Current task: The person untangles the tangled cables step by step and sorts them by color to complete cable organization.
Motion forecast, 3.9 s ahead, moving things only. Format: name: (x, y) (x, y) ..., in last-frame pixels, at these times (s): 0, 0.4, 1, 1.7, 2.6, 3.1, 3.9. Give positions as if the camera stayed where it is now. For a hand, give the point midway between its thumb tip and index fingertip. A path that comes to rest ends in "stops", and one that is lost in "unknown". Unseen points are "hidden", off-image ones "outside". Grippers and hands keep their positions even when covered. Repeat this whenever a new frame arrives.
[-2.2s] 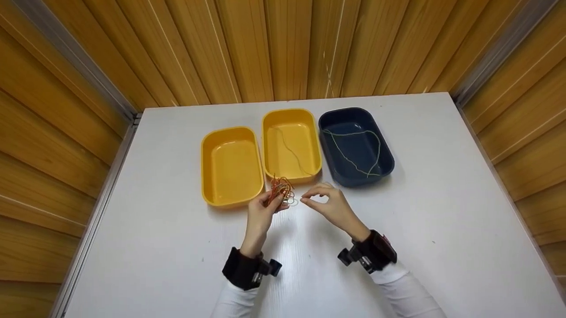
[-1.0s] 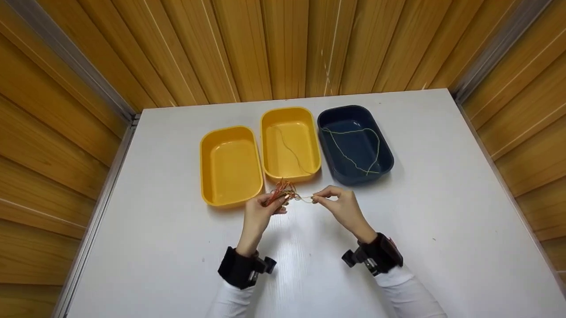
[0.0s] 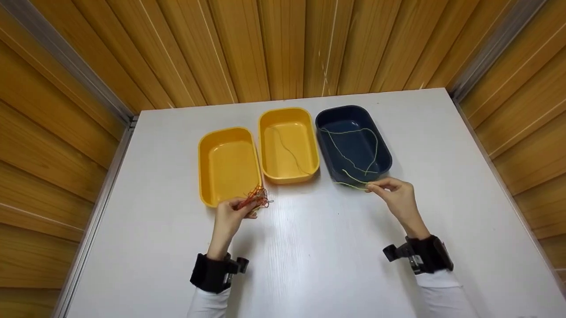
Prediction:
tangled bundle of mostly red wires: (256, 198) (260, 202) (263, 201) (268, 201) (274, 200) (278, 198) (282, 199)
thin green wire: (354, 182) (363, 171) (364, 145) (355, 147) (342, 158) stops
left hand: (260, 206) (263, 208) (267, 207) (271, 208) (277, 207) (281, 206) (286, 206)
right hand: (374, 188) (392, 181) (393, 159) (378, 157) (354, 164) (321, 190) (302, 208)

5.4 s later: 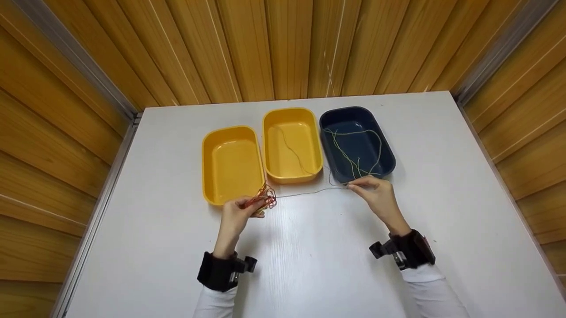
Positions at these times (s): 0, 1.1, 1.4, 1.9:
thin gray wire: (325, 188) (309, 159) (307, 157) hidden
right hand: (357, 188) (338, 171) (330, 166) unknown

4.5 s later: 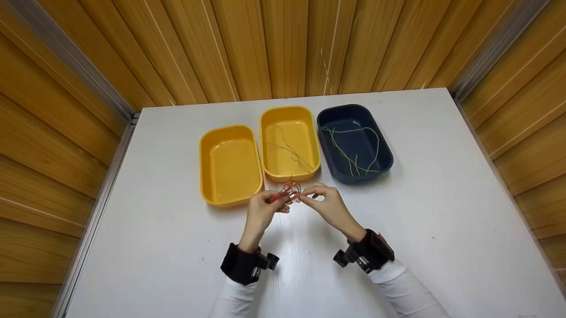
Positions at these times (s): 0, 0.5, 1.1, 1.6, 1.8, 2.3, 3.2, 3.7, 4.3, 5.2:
tangled bundle of mostly red wires: (290, 193) (293, 193) (290, 194) (285, 194) (276, 193) (260, 192) (262, 197) (266, 198) (271, 198) (281, 196)
thin green wire: hidden hidden (309, 196) (324, 189) (330, 186) (357, 178) (367, 153) (358, 149) (357, 152) (353, 158)
left hand: (293, 198) (298, 200) (293, 198) (286, 199) (276, 199) (260, 200) (262, 205) (266, 207) (274, 204) (282, 203)
right hand: (303, 199) (306, 198) (316, 197) (338, 190) (347, 189) (378, 182) (384, 159) (376, 155) (374, 156) (353, 162)

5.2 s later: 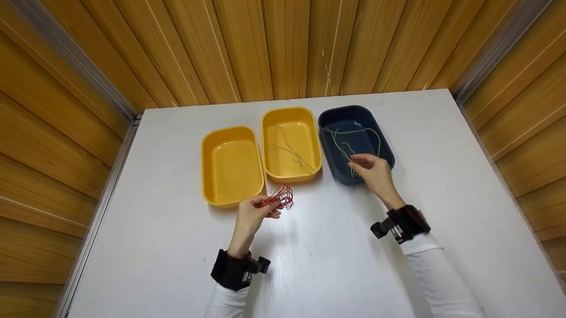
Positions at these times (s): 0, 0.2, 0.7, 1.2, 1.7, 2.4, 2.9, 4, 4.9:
tangled bundle of mostly red wires: (282, 197) (287, 196) (298, 193) (301, 192) (305, 193) (316, 195) (318, 198) (329, 195) (341, 188)
thin red wire: hidden hidden hidden hidden hidden hidden hidden (302, 207) (295, 197)
left hand: (284, 204) (289, 203) (300, 201) (304, 200) (311, 203) (303, 203) (310, 206) (288, 211) (257, 206)
right hand: (355, 163) (340, 173) (313, 196) (313, 196) (313, 191) (322, 190) (320, 192) (340, 195) (358, 191)

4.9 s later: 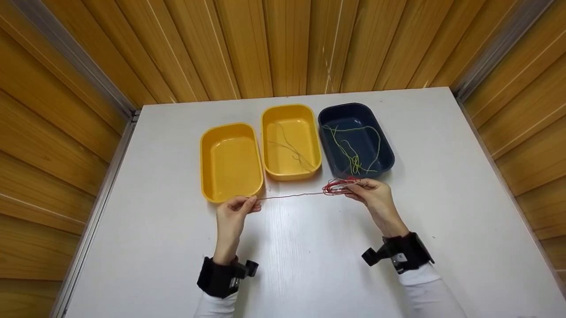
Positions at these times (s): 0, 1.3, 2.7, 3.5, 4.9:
tangled bundle of mostly red wires: (341, 186) (360, 188) (349, 195) (341, 197) (331, 197)
thin red wire: (294, 195) (233, 168) (257, 174) stops
left hand: (257, 203) (197, 193) (224, 185) (272, 182) (322, 211)
right hand: (357, 189) (377, 192) (365, 198) (357, 199) (348, 198)

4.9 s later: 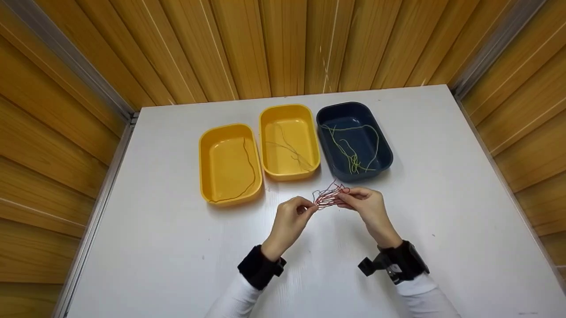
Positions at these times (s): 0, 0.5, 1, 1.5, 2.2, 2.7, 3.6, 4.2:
tangled bundle of mostly red wires: (331, 196) (355, 185) (357, 190) (360, 195) (356, 198) stops
thin gray wire: hidden (318, 204) (303, 197) (242, 192) (218, 190) (222, 182) (263, 169) (285, 148)
left hand: (321, 211) (302, 209) (279, 204) (241, 194) (216, 192) (217, 190) (258, 173) (283, 160)
right hand: (348, 197) (367, 193) (373, 193) (376, 197) (373, 198) stops

